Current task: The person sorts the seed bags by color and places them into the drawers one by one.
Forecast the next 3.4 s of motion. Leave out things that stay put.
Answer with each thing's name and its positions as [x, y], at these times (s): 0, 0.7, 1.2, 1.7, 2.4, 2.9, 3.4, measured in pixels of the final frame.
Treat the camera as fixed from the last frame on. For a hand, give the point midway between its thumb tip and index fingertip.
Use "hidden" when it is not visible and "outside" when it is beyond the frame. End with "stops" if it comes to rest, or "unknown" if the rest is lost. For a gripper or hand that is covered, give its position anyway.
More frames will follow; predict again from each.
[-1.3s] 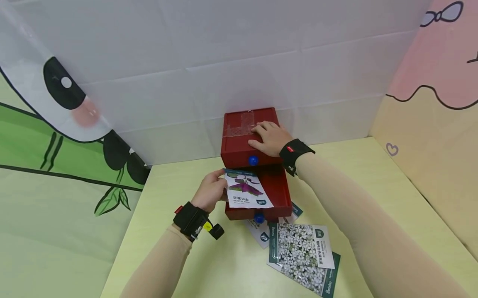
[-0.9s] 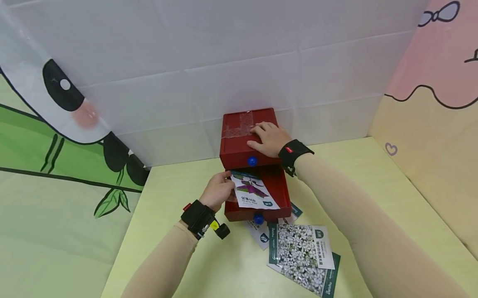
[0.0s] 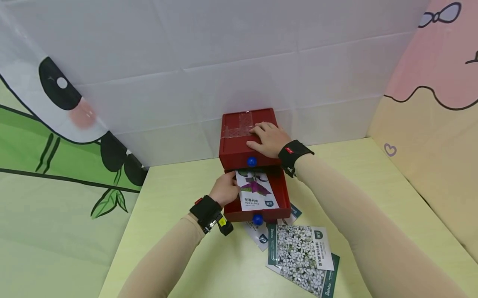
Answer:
purple flower seed bag: [256, 190] [261, 190] [265, 190] stops
left hand: [233, 180] [241, 184] [246, 187] [246, 190] [249, 188] [255, 195] [259, 223]

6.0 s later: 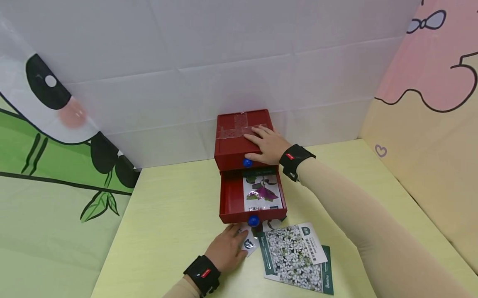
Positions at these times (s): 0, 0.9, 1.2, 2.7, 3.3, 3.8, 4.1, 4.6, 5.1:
purple flower seed bag: [258, 230] [237, 230] [229, 229] [204, 218] [205, 219] [204, 218] stops
left hand: [242, 240] [223, 239] [216, 238] [190, 226] [192, 226] [190, 226] [188, 225] [184, 220] [180, 217]

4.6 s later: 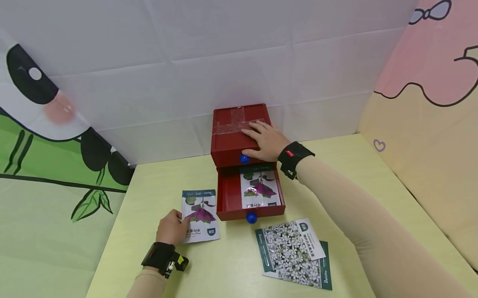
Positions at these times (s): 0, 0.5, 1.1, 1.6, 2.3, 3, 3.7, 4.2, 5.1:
purple flower seed bag: [200, 216] [197, 215] [189, 206] [187, 202] [199, 202] [222, 201] [239, 195] [240, 190] [239, 188]
left hand: [180, 218] [176, 216] [167, 208] [164, 204] [175, 198] [200, 196] [218, 187] [218, 183] [219, 178]

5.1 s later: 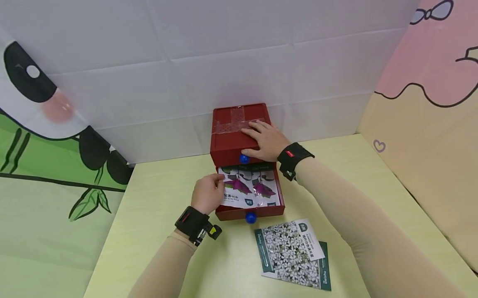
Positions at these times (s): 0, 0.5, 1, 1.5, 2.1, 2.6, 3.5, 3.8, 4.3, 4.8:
left hand: [218, 178] [222, 183] [222, 185] [224, 185] [248, 195] [248, 196] [243, 193] [239, 188] [232, 195] [240, 215]

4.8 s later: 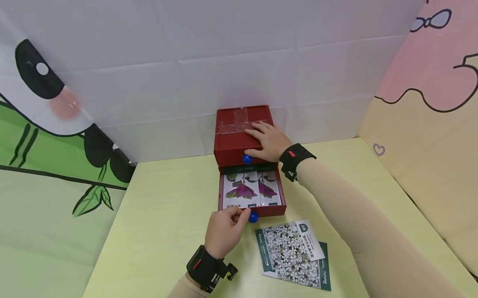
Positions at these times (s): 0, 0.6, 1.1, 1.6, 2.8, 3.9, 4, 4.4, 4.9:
red drawer with blue knob: [252, 198] [251, 198] [252, 198] [253, 196] [251, 184] [248, 174] [248, 174] [248, 173] hidden
left hand: [243, 214] [246, 225] [248, 222] [249, 220] [247, 200] [244, 182] stops

